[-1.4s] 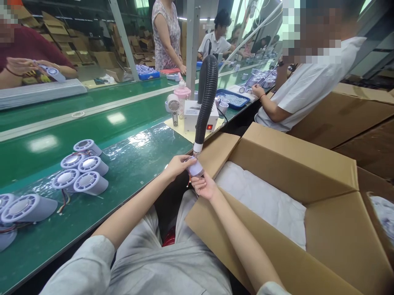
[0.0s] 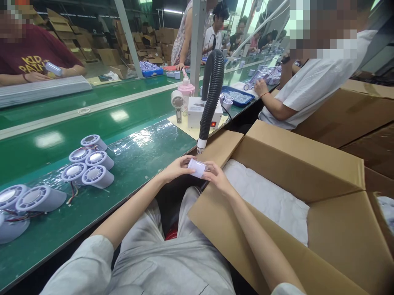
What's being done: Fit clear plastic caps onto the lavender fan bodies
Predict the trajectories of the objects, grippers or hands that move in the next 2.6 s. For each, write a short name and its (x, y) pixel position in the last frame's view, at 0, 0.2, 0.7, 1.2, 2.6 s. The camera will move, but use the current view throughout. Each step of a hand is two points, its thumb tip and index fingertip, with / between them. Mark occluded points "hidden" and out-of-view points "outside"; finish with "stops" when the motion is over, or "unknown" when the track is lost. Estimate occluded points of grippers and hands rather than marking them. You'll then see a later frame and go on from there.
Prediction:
lavender fan body with clear cap: (198, 169) (199, 170) (193, 202) (190, 212) (188, 216)
left hand: (197, 172)/(198, 159) (198, 177)/(200, 160) (188, 225)/(196, 186) (184, 239)/(191, 193) (182, 241)/(189, 196)
right hand: (202, 173)/(203, 165) (204, 180)/(206, 168) (205, 217)/(200, 197) (201, 218)/(197, 200) (198, 230)/(189, 204)

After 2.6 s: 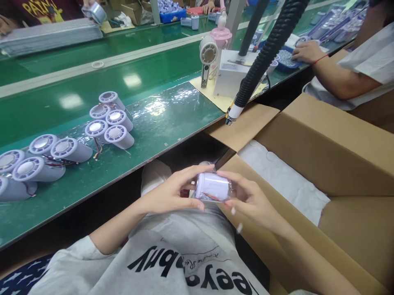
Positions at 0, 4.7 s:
left hand: (207, 208)/(215, 167) (270, 168)/(268, 165)
right hand: (222, 202)/(217, 175) (277, 167)/(276, 171)

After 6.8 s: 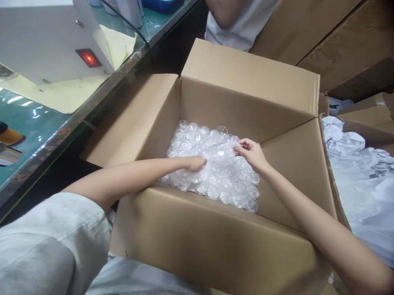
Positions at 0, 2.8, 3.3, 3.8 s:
right hand: (233, 147)/(236, 146) (227, 165)/(227, 163) (231, 160)/(234, 163) (233, 159)/(233, 161)

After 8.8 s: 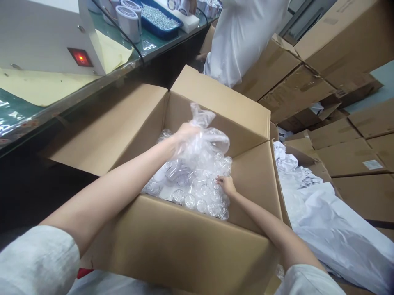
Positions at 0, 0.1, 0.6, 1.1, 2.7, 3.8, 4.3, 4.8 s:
thin clear plastic film: (200, 152) (202, 156) (209, 168) (207, 168) (206, 176) (201, 175) (203, 171) (203, 168)
left hand: (208, 133)/(205, 137) (205, 141)/(202, 142) (208, 163)/(209, 164) (196, 157)/(201, 151) (204, 174)/(209, 170) unknown
right hand: (214, 177)/(214, 176) (215, 174)/(215, 173) (213, 158)/(212, 155) (222, 179)/(223, 179) (209, 187)/(211, 188) (220, 199)/(220, 195) (220, 190)/(222, 190) (210, 178)/(206, 175)

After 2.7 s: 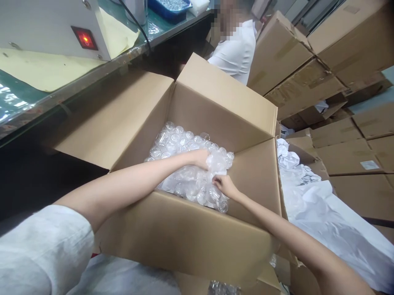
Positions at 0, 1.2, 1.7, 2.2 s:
thin clear plastic film: (208, 170) (202, 169) (205, 166) (205, 163)
right hand: (210, 181)/(212, 182) (220, 193)/(220, 190) (221, 184)/(223, 185) (212, 173)/(208, 169)

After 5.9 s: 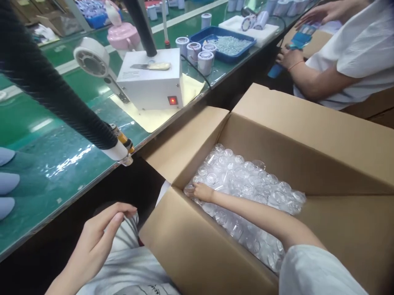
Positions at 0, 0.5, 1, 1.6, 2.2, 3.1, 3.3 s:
thin clear plastic film: (225, 193) hidden hidden (231, 212) (234, 213) (162, 254) (168, 234)
left hand: (126, 213)/(136, 214) (138, 237)/(153, 242) (142, 259)/(154, 261) (178, 242)/(182, 248) (231, 201)/(233, 200) (162, 228)/(165, 238) (181, 214)/(181, 210)

